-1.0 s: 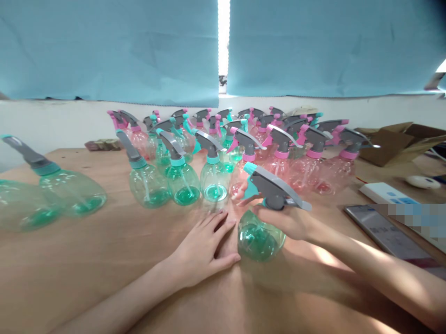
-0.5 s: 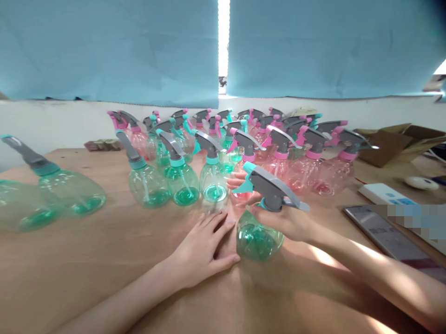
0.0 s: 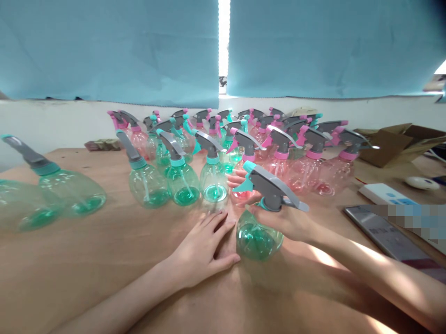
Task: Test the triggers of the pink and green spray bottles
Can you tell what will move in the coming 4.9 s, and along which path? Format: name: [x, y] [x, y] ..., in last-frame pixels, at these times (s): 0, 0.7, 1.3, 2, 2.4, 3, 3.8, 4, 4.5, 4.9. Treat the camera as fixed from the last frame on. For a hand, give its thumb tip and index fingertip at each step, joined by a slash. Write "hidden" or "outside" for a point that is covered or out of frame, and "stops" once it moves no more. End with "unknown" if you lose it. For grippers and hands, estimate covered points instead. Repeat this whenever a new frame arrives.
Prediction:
right hand: [251, 207]/[248, 210] [248, 209]/[227, 182] [253, 209]/[230, 183] [251, 209]/[241, 198] [252, 213]/[231, 187] [248, 211]/[231, 182] [250, 210]/[231, 184] [251, 209]/[231, 183] [252, 211]/[232, 186] [255, 211]/[234, 190]

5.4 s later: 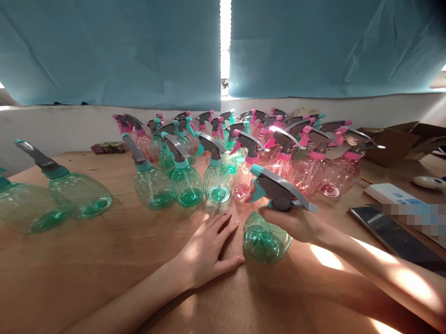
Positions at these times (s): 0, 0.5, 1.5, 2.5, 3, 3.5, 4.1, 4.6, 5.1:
green spray bottle: [270, 225] [270, 224] [270, 224] [270, 224] [272, 223] [271, 223] [252, 224] [159, 244] [88, 233]
left hand: [243, 261]/[238, 222] [243, 261]/[239, 223] [242, 261]/[239, 223] [242, 261]/[238, 223] [243, 262]/[239, 224] [243, 261]/[239, 223] [246, 264]/[238, 216] [184, 260]/[164, 222] [105, 238]/[84, 218]
right hand: [261, 210]/[249, 199] [258, 213]/[241, 182] [256, 213]/[240, 180] [261, 213]/[240, 192] [263, 212]/[246, 195] [258, 211]/[238, 179] [236, 209]/[218, 188] [138, 230]/[124, 206] [100, 206]/[114, 187]

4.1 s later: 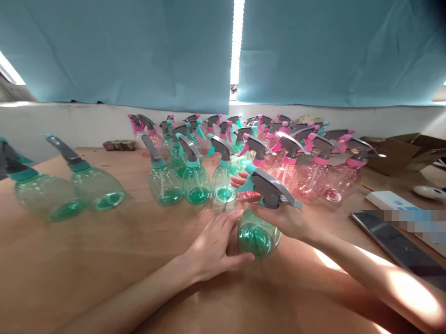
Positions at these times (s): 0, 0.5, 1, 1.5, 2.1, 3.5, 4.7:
green spray bottle: [261, 219] [177, 232] [112, 220] [125, 193] [132, 185] [133, 177] [133, 177]
green spray bottle: [164, 178] [164, 178] [164, 178] [164, 182] [164, 182] [246, 229] [277, 219]
left hand: [252, 258]/[244, 214] [196, 250]/[178, 215] [123, 227]/[104, 208] [133, 200]/[117, 184] [137, 191]/[123, 178] [260, 272]/[244, 218] [262, 257]/[259, 220]
right hand: [246, 205]/[231, 185] [158, 219]/[146, 198] [126, 196]/[136, 180] [144, 162]/[161, 151] [147, 161]/[162, 166] [231, 227]/[236, 192] [275, 204]/[254, 172]

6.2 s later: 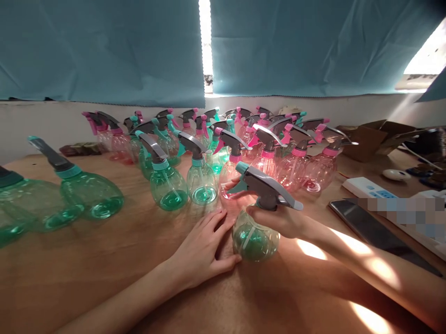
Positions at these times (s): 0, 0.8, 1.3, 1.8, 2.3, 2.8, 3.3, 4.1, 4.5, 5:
right hand: [251, 210]/[230, 185] [239, 209]/[228, 185] [246, 207]/[227, 181] [242, 210]/[224, 184] [249, 207]/[247, 203] [245, 208]/[222, 185] [240, 207]/[218, 175] [244, 208]/[222, 184] [248, 208]/[224, 179] [249, 208]/[234, 193]

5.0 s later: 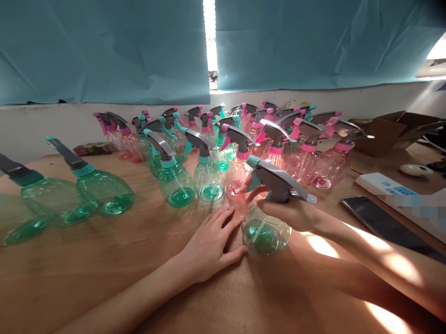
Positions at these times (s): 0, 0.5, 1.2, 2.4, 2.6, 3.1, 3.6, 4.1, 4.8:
right hand: [258, 204]/[243, 189] [255, 201]/[238, 183] [251, 201]/[235, 176] [256, 202]/[234, 177] [260, 204]/[242, 189] [262, 206]/[245, 192] [252, 202]/[236, 176] [251, 203]/[233, 178] [252, 205]/[233, 172]

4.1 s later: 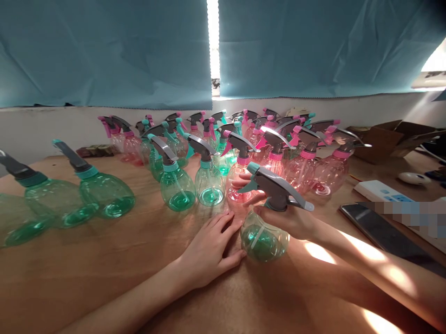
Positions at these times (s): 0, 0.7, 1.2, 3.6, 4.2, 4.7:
green spray bottle: [267, 223] [268, 223] [267, 223] hidden [234, 237] [177, 214]
left hand: [244, 255]/[243, 227] [244, 255]/[245, 226] [244, 255]/[244, 225] [248, 267]/[246, 220] [247, 250]/[234, 207] unknown

